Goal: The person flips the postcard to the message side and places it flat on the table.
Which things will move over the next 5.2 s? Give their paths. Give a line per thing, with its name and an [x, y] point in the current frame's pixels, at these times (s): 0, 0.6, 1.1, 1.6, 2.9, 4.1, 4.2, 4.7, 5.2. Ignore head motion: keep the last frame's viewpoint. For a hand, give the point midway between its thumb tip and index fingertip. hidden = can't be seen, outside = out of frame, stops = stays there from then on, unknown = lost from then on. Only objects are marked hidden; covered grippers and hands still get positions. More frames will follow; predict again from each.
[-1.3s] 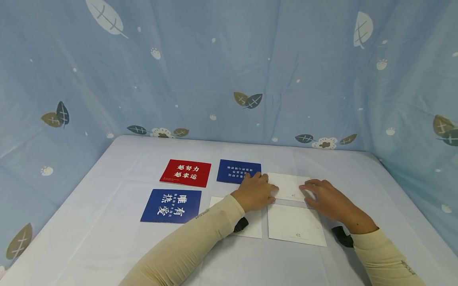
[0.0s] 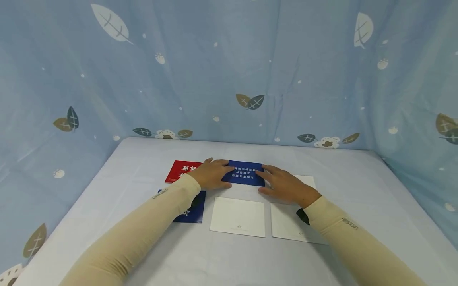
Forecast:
right hand: [257, 183] [253, 183] [254, 186] [255, 185] [262, 182] [263, 173] [263, 176] [261, 183] [258, 187]

